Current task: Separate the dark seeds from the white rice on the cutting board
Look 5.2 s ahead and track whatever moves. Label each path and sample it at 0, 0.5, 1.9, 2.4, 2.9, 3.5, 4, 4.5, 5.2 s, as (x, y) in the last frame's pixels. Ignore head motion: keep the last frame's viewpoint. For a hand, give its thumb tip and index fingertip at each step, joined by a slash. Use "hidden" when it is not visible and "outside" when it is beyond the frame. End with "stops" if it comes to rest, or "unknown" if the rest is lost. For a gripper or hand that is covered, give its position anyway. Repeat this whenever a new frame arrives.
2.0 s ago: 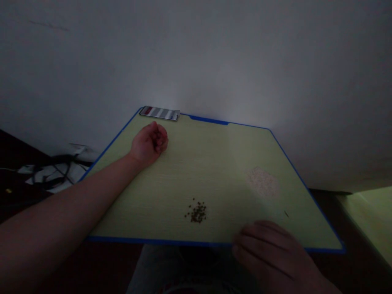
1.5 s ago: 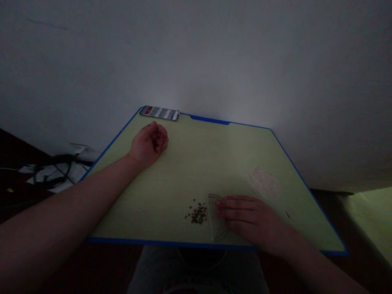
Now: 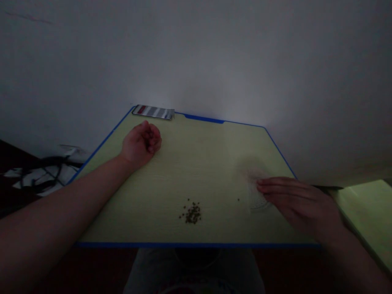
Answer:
clear plastic protractor: (258, 195) (257, 212) (227, 239) (215, 232) (240, 198) (234, 190) (221, 248) (210, 235) (226, 178)
right hand: (270, 200)/(259, 203) (275, 218)/(256, 213) (245, 245)/(225, 236) (234, 255)/(216, 240) (255, 216)/(239, 201) (243, 200)/(230, 191) (238, 276)/(220, 265) (225, 250)/(211, 240) (238, 185)/(224, 179)

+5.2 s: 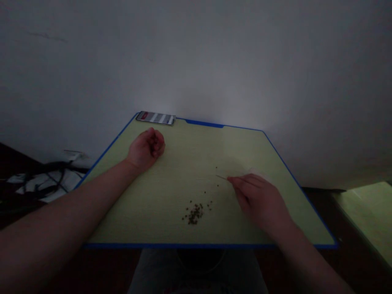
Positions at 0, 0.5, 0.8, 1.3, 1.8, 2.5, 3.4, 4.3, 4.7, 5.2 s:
clear plastic protractor: (227, 180) (212, 144) (217, 153) (240, 159) (232, 166) (222, 173) (217, 194) (200, 193) (217, 207) (225, 214)
right hand: (237, 186)/(224, 181) (215, 140)/(209, 141) (219, 150)/(213, 148) (239, 157)/(237, 154) (234, 164)/(231, 161) (225, 170)/(218, 166) (223, 189)/(216, 183) (210, 189)/(197, 192) (231, 214)/(215, 210) (238, 221)/(221, 213)

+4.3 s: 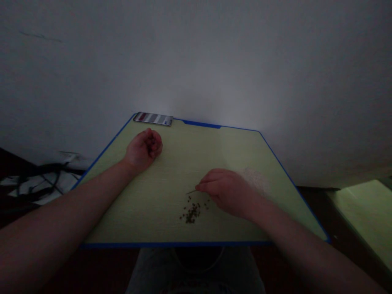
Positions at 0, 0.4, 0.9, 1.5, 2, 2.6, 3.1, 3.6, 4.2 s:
clear plastic protractor: (197, 192) (214, 205) (222, 212) (216, 226) (210, 231) (231, 204) (218, 204) (227, 213) (231, 212)
right hand: (207, 188)/(195, 192) (227, 213)/(212, 209) (235, 219)/(218, 211) (232, 228)/(213, 223) (219, 228)/(205, 228) (238, 202)/(230, 195) (225, 200)/(217, 194) (234, 210)/(227, 201) (238, 207)/(231, 199)

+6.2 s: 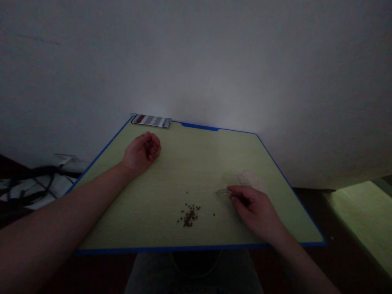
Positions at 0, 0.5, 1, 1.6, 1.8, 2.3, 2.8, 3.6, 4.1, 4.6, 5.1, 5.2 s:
clear plastic protractor: (228, 202) (236, 181) (231, 169) (201, 208) (217, 207) (220, 208) (219, 214) (216, 222) (204, 219) (205, 235) (205, 224) (203, 220)
right hand: (233, 196)/(226, 190) (238, 175)/(234, 168) (235, 167)/(230, 158) (208, 213)/(196, 214) (228, 214)/(214, 210) (227, 205)/(216, 203) (225, 208)/(214, 208) (223, 216)/(212, 211) (212, 213)/(201, 213) (214, 229)/(200, 229) (216, 219)/(203, 217) (212, 215)/(200, 215)

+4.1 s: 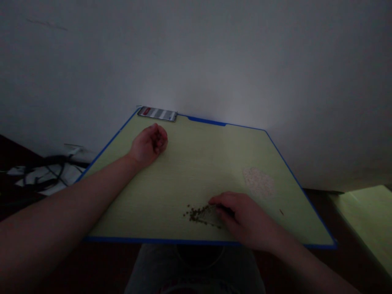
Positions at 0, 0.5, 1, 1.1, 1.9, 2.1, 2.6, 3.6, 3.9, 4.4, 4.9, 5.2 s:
clear plastic protractor: (210, 215) (211, 230) (212, 219) (209, 216) (207, 222) (205, 222) (205, 225) (197, 230) (198, 234) (186, 240) (204, 240) (203, 237)
right hand: (219, 209)/(207, 208) (221, 225)/(207, 224) (223, 215)/(210, 213) (219, 211)/(207, 210) (217, 217)/(202, 217) (213, 218)/(199, 217) (215, 220)/(202, 217) (207, 225)/(190, 227) (211, 227)/(195, 227) (168, 291)/(166, 280) (194, 279)/(185, 274) (192, 275)/(185, 269)

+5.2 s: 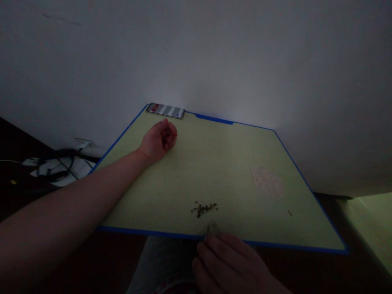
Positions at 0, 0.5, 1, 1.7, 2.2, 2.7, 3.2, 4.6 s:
clear plastic protractor: (212, 233) (223, 237) (237, 245) (227, 232) (205, 231) (231, 221) (248, 195) (256, 191)
right hand: (202, 268)/(194, 262) (215, 276)/(205, 269) (260, 254)/(240, 239) (238, 228)/(224, 228) (214, 256)/(198, 245) (249, 252)/(229, 230) (256, 203)/(246, 197) (264, 187)/(259, 180)

